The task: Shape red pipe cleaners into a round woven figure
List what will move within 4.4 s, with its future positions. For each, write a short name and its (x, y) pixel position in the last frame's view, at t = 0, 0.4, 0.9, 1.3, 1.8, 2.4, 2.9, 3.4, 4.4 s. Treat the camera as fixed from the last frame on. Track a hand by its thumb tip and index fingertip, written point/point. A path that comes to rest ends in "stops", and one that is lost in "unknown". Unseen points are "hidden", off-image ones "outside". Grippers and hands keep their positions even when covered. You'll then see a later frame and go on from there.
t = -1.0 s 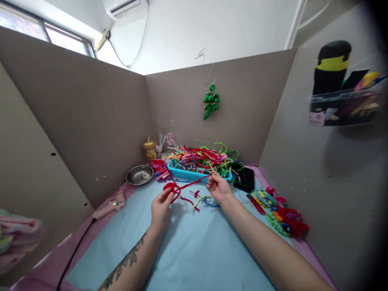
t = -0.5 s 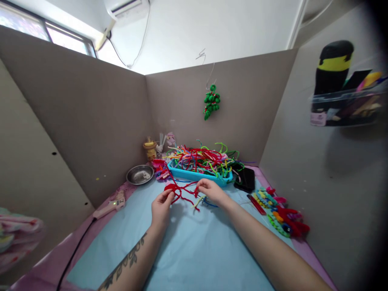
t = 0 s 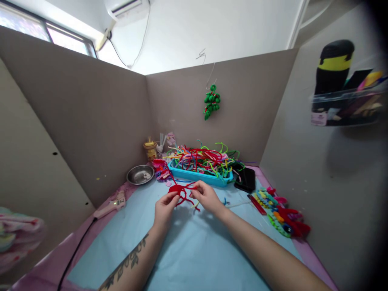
left hand: (179, 197)/(178, 193) (183, 200)/(182, 197) (184, 201)/(183, 198) (184, 202)/(184, 200) (185, 203)/(185, 200) (185, 203)/(187, 200) (185, 204)/(189, 201) (181, 199)/(181, 193) (183, 200)/(182, 196)
right hand: (192, 192)/(194, 191) (185, 199)/(188, 199) (184, 201)/(185, 206) (184, 203)/(186, 206) (184, 203)/(183, 205) (187, 206)/(182, 203) (187, 209)/(181, 204) (187, 205)/(186, 199) (187, 196)/(187, 198)

